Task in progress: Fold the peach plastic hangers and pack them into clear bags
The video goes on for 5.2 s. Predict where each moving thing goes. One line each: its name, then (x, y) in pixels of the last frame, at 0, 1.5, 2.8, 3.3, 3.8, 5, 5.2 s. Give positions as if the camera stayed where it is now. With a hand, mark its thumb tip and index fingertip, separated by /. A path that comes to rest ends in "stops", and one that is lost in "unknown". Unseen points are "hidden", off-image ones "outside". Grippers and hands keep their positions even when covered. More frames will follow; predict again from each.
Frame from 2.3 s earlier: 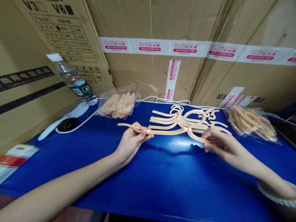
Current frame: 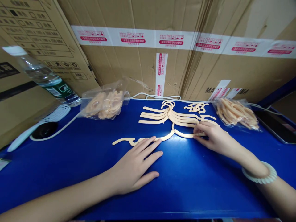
peach hanger end piece: hidden hidden hidden hidden (198, 109) (136, 134) (131, 133)
left hand: (157, 174)/(165, 154) (153, 158)/(159, 152) (148, 149)/(152, 153) (154, 163)/(162, 164) (156, 171)/(165, 171) (149, 144)/(133, 146) (149, 145)/(138, 137)
right hand: (196, 135)/(196, 136) (195, 134)/(195, 134) (218, 112)/(218, 118) (203, 119)/(195, 115) (205, 116)/(194, 112) (191, 126)/(191, 125) (190, 125)/(191, 125)

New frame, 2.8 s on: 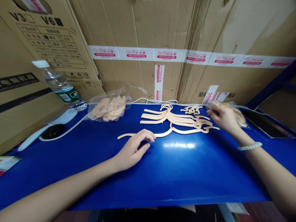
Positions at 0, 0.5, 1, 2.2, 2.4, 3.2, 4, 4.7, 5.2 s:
peach plastic hanger: (167, 118) (167, 118) (167, 118) (167, 118) (166, 118) (181, 122) (184, 129) (180, 130) (183, 109)
peach hanger end piece: hidden hidden (192, 110) (139, 129) (135, 129) (132, 124) (134, 128) (131, 127) (129, 113)
left hand: (150, 141)/(153, 145) (155, 155)/(162, 155) (157, 161)/(165, 161) (151, 138)/(136, 140) (150, 138)/(140, 133) (145, 125)/(142, 130) (148, 130)/(142, 134) (147, 131)/(140, 135) (150, 136)/(150, 130)
right hand: (208, 111)/(210, 116) (197, 119)/(190, 116) (199, 116)/(190, 113) (186, 124)/(187, 124) (186, 123)/(187, 124) (197, 130)/(199, 130) (197, 132)/(198, 131) (194, 133)/(195, 132) (197, 130)/(198, 128)

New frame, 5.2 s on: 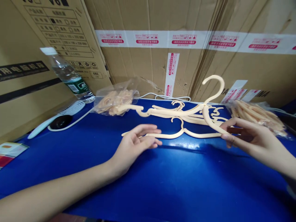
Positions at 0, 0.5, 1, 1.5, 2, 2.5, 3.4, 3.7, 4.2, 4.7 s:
peach plastic hanger: (203, 108) (183, 135) (184, 136) stops
peach hanger end piece: (136, 109) (129, 145) (133, 136) (134, 135) (135, 133) stops
left hand: (158, 139)/(158, 131) (168, 180)/(176, 165) (165, 177)/(174, 160) (165, 179)/(175, 160) (165, 176)/(174, 158) (152, 138)/(153, 128) (162, 166)/(172, 149) (162, 166)/(171, 147) (162, 167)/(171, 145) (163, 167)/(171, 145)
right hand: (221, 137)/(221, 133) (213, 148)/(216, 147) (217, 144)/(213, 137) (223, 147)/(216, 135) (222, 146)/(220, 140) (221, 145)/(219, 140) (230, 148)/(222, 136) (229, 147)/(222, 136) stops

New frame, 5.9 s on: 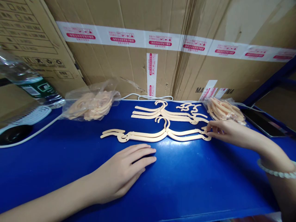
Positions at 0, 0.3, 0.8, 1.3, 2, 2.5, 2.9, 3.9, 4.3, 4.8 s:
peach plastic hanger: (160, 114) (160, 114) (160, 114) (160, 114) (160, 114) (160, 114) (160, 114) (161, 114) (168, 99) (179, 122)
peach hanger end piece: hidden hidden hidden hidden hidden (192, 105) (190, 108) (113, 130) (105, 122) (113, 123)
left hand: (141, 166)/(157, 160) (137, 166)/(157, 161) (130, 168)/(157, 160) (139, 158)/(153, 156) (140, 158)/(151, 159) (141, 159)/(151, 160) (145, 163)/(154, 157) (133, 135)/(129, 138) (126, 127)/(122, 128) (131, 130)/(126, 132)
right hand: (205, 133)/(208, 135) (206, 133)/(210, 136) (206, 133)/(211, 138) (204, 127)/(210, 129) (201, 109)/(195, 111) (200, 110)/(197, 110) (198, 108)/(197, 110) (179, 120)/(180, 120) (187, 114)/(189, 109) (194, 127)/(194, 124)

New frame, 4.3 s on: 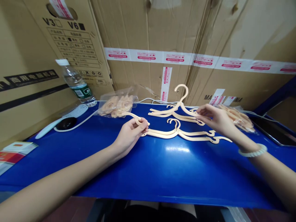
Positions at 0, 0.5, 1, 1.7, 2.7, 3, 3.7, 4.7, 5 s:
peach plastic hanger: (179, 104) (189, 122) (185, 127) (178, 128) (178, 125) (178, 135) stops
peach hanger end piece: (136, 118) (139, 120) (139, 122) (130, 123) (137, 137) (136, 135) (134, 134) (137, 132) (137, 131)
left hand: (151, 122)/(146, 123) (153, 125)/(148, 127) (154, 127)/(149, 130) (150, 128)/(143, 130) (163, 167)/(170, 156) (164, 168)/(169, 154) (163, 167)/(168, 152) (161, 170)/(170, 151) (161, 166)/(169, 151)
right hand: (195, 117)/(197, 114) (201, 128)/(201, 126) (200, 130)/(199, 128) (197, 135)/(196, 134) (199, 138)/(202, 137) (199, 144)/(202, 144) (198, 139)/(198, 137) (200, 136)/(196, 131) (203, 135)/(198, 126)

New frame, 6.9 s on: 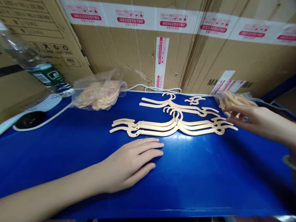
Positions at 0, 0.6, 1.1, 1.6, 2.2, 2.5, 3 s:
peach hanger end piece: hidden (194, 100) (192, 101) (193, 99) (161, 145) (152, 142) (130, 125)
left hand: (152, 165)/(163, 156) (151, 161)/(163, 157) (151, 165)/(164, 163) (154, 168)/(165, 165) (165, 163)/(169, 148) (157, 141)/(154, 147) (146, 126)/(141, 130)
right hand: (225, 117)/(225, 114) (211, 107)/(206, 105) (197, 102)/(192, 103) (197, 99)/(192, 97) (177, 153)/(174, 148) (167, 162)/(160, 146) (192, 111)/(192, 112)

